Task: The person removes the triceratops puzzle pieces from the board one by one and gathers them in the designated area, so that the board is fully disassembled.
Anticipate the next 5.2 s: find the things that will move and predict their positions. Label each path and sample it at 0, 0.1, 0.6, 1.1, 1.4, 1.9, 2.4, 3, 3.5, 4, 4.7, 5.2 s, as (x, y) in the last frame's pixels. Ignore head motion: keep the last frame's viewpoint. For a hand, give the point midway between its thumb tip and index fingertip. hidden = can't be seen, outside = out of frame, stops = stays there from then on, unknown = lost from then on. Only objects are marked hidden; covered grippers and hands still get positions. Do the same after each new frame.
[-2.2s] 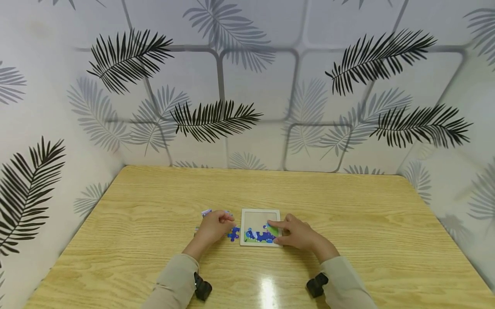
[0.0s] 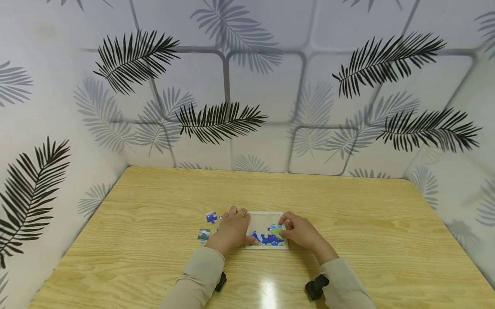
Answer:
light blue and green puzzle piece: (277, 230) (277, 230) (276, 229) (276, 229) (276, 229) (276, 229) (279, 226) (307, 220) (313, 221) stops
right hand: (278, 222) (278, 222) (278, 222) (278, 221) (278, 221) (279, 220) (283, 216) (308, 212) (314, 213) (314, 213) (298, 211) (265, 222)

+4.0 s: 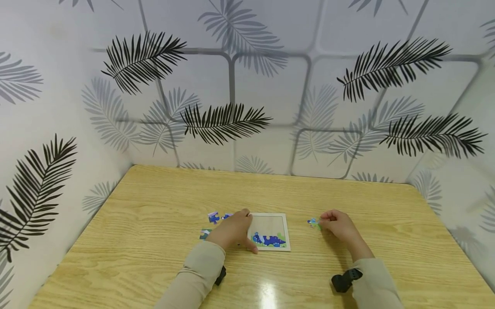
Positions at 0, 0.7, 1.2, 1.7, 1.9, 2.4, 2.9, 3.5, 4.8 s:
blue and green corner puzzle piece with dinosaur face: (258, 239) (258, 239) (258, 239) (257, 238) (256, 238) (256, 238) (257, 237) (257, 237) (313, 221)
right hand: (316, 216) (300, 214) (268, 224) (258, 231) (258, 231) (258, 231) (258, 230) (258, 227) (310, 211)

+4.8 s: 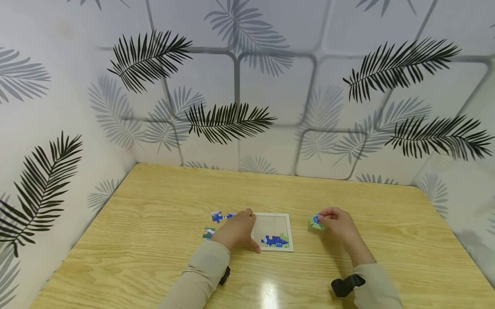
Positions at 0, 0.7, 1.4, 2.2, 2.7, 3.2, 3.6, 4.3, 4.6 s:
blue and green corner puzzle piece with dinosaur face: (317, 221) (302, 221) stops
right hand: (313, 212) (300, 211) (301, 211) (289, 216) (276, 228) (274, 234) (274, 233) (274, 231) (274, 228)

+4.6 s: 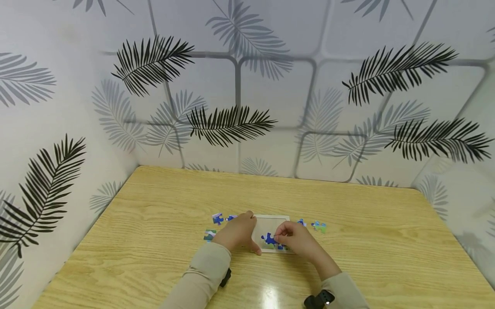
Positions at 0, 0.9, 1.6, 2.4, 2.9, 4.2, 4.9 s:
dark blue edge puzzle piece: (270, 239) (304, 240) stops
right hand: (275, 230) (306, 230) (306, 229) (298, 227) (286, 229) (280, 236) (281, 232)

